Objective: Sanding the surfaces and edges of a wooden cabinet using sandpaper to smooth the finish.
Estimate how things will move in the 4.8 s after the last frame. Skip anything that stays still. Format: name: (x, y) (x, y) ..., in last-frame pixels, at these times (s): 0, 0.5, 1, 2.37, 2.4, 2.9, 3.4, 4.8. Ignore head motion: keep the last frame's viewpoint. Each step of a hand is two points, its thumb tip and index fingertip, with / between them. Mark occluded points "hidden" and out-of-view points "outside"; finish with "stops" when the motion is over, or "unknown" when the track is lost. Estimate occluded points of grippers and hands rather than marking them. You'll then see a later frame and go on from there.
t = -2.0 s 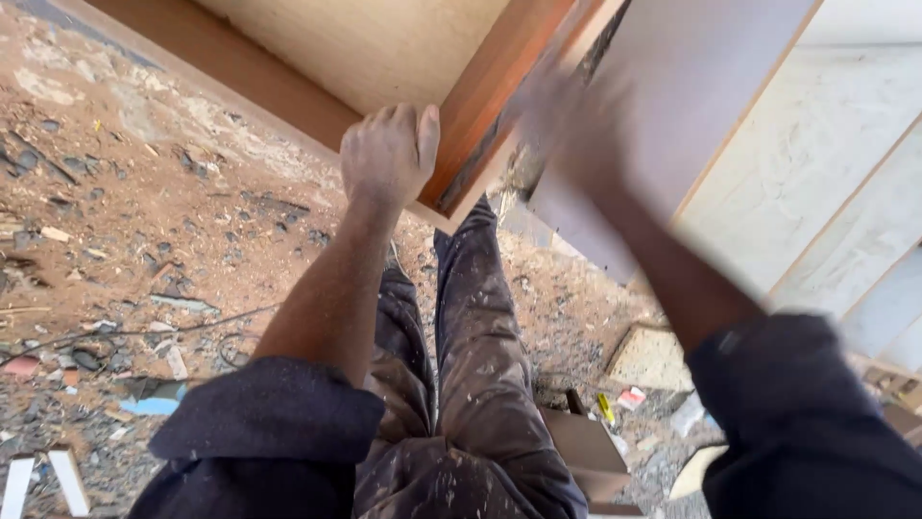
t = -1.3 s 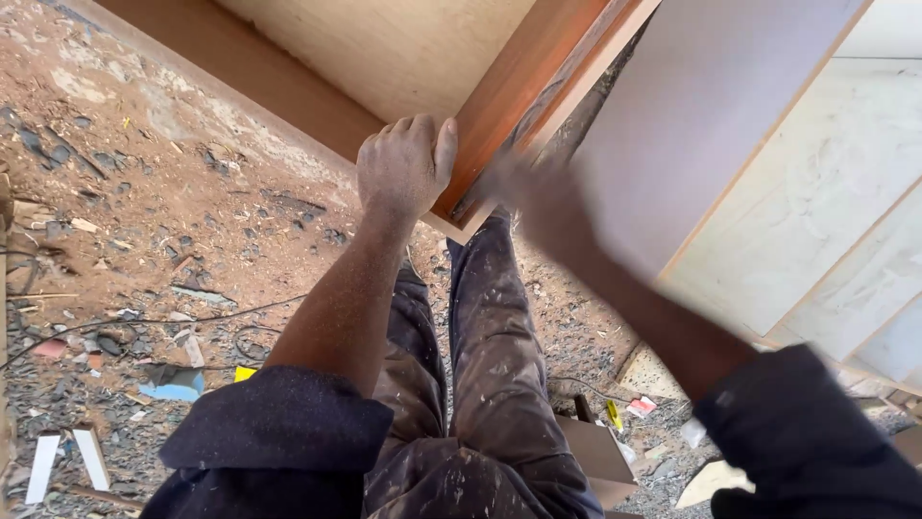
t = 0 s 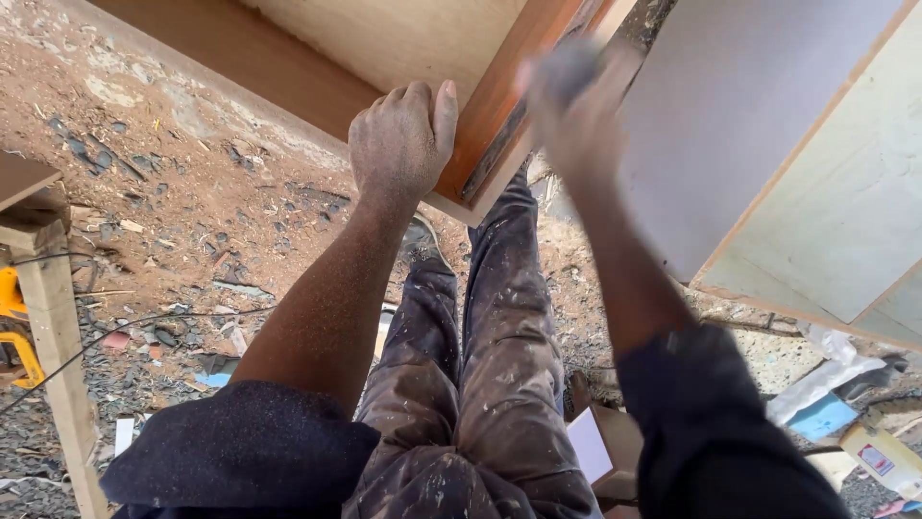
dark gray sandpaper: (565, 69) (497, 137) hidden outside outside outside (528, 75) outside
left hand: (444, 86)/(426, 127) (447, 90)/(426, 129) (448, 90)/(426, 123) (447, 95)/(427, 138) (447, 94)/(426, 134) (438, 91)/(420, 131) (419, 84)/(422, 121) (547, 78)/(511, 119)
right hand: (520, 82)/(582, 62) (480, 108)/(582, 74) unknown

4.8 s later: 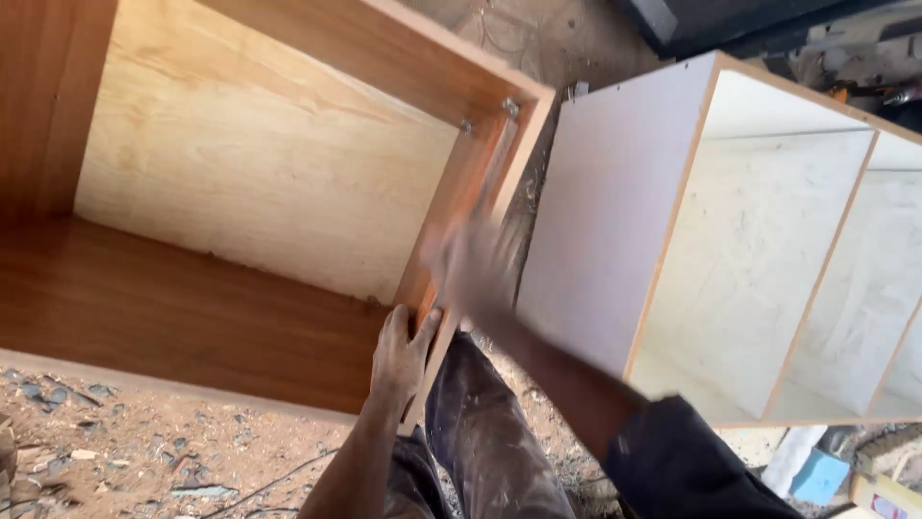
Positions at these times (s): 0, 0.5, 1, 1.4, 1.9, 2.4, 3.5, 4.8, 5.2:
dark gray sandpaper: (452, 257) hidden hidden hidden hidden (526, 190) (524, 160) (541, 63) (512, 88)
right hand: (443, 207)/(466, 213) (439, 214)/(465, 239) (428, 231)/(460, 231) (447, 191)/(473, 171) (447, 233)/(467, 223) (524, 147)/(558, 144) (545, 102)/(567, 125) (539, 14)/outside (508, 74)/(527, 81)

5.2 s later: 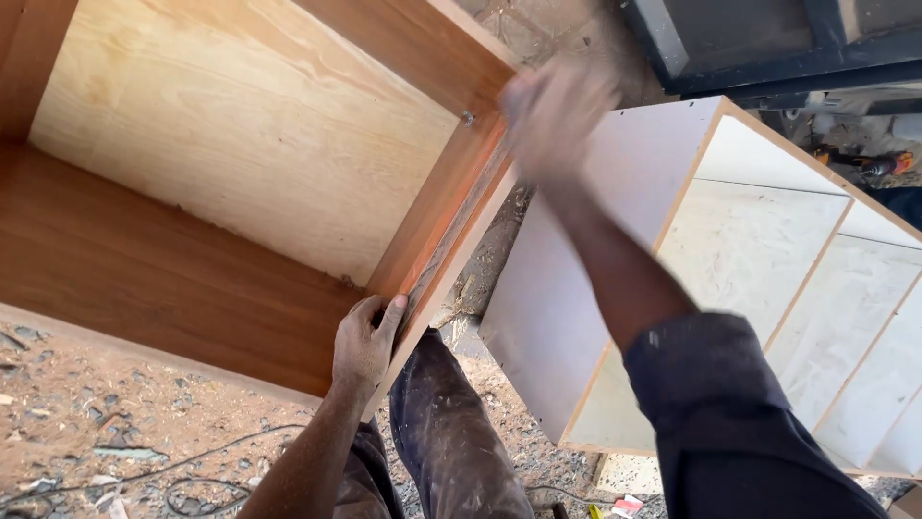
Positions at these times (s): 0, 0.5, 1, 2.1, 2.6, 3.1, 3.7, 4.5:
dark gray sandpaper: (527, 101) (497, 115) (564, 78) hidden hidden hidden (366, 365) (377, 405)
left hand: (403, 292)/(399, 321) (391, 289)/(396, 317) (382, 298)/(380, 329) (378, 303)/(378, 328) (325, 304)/(319, 311) (311, 308)/(312, 320) (321, 310)/(314, 325) (336, 310)/(314, 327)
right hand: (526, 86)/(543, 98) (489, 103)/(513, 116) (586, 48)/(610, 25) unknown

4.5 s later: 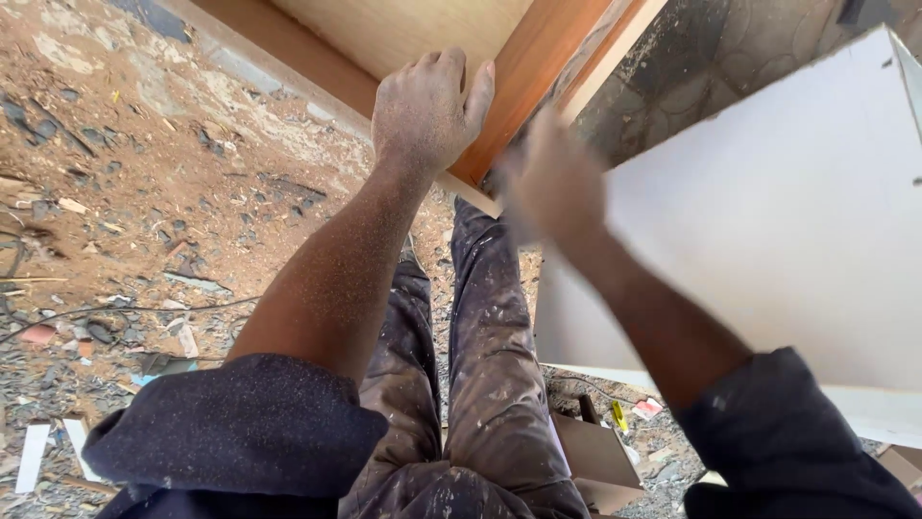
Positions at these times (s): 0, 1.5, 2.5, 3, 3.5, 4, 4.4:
dark gray sandpaper: (511, 195) (519, 180) (586, 130) (591, 107) (529, 246) (541, 221) (534, 236)
left hand: (488, 61)/(452, 89) (493, 65)/(458, 94) (492, 77)/(453, 96) (492, 81)/(457, 102) (506, 194)/(510, 140) (505, 178)/(522, 130) (524, 153)/(513, 153)
right hand: (530, 132)/(555, 125) (513, 154)/(543, 156) (568, 114)/(605, 117) (577, 96)/(612, 93) (516, 228)/(541, 217) (544, 206)/(559, 195) (522, 223)/(543, 204)

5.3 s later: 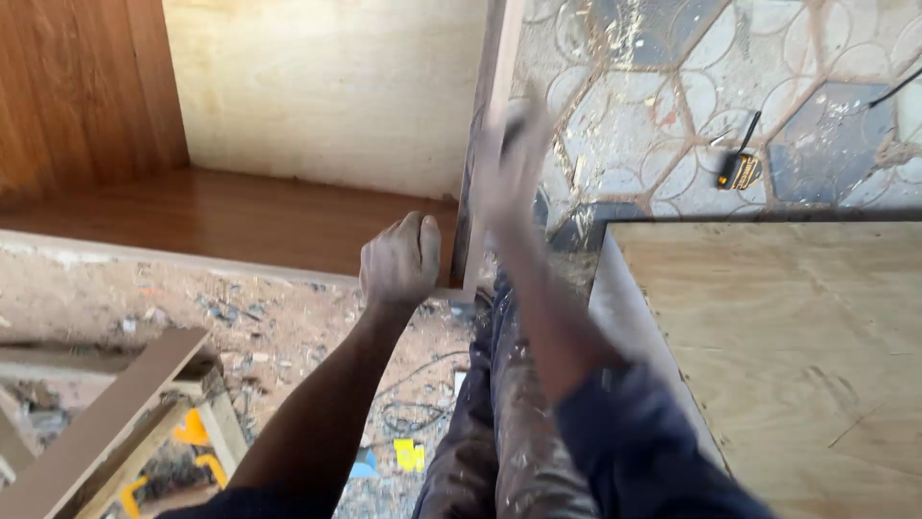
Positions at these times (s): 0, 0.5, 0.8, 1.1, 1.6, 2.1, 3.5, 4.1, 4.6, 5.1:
dark gray sandpaper: (511, 133) (523, 65) (485, 255) (521, 35) (498, 326) (523, 337) (480, 213) (487, 70) (501, 35) (522, 21)
left hand: (430, 219)/(425, 244) (425, 213)/(419, 255) (427, 203)/(422, 251) (430, 205)/(421, 253) (472, 243)/(433, 257) (502, 171)/(482, 177) (467, 158)/(469, 148) (467, 126)/(473, 168) outside outside
right hand: (501, 125)/(527, 101) (497, 67)/(550, 44) (466, 236)/(506, 206) (474, 38)/(533, 28) (474, 328)/(531, 278) (516, 339)/(515, 299) (450, 193)/(518, 162) (445, 43)/(532, 9) (483, 2)/outside outside

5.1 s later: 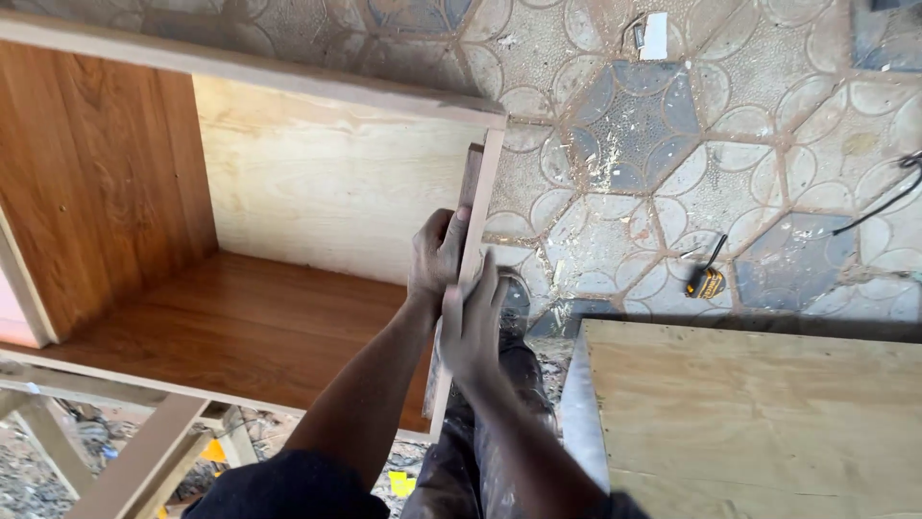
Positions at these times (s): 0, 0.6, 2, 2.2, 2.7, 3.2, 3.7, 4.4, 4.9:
dark gray sandpaper: (470, 288) (495, 155) (462, 317) (508, 100) (483, 201) (462, 287) (444, 360) (438, 345) (432, 401)
left hand: (462, 206)/(462, 235) (461, 207)/(456, 236) (456, 203)/(457, 231) (456, 204)/(443, 237) (455, 202)/(452, 231) (457, 204)/(453, 234) (450, 241)/(455, 262) (446, 241)/(448, 264) (445, 237)/(444, 261)
right hand: (457, 275)/(496, 239) (478, 161)/(500, 120) (461, 306)/(481, 264) (504, 122)/(491, 95) (465, 195)/(497, 161) (444, 303)/(480, 269) (439, 361)/(466, 323) (443, 333)/(457, 299) (428, 393)/(451, 360)

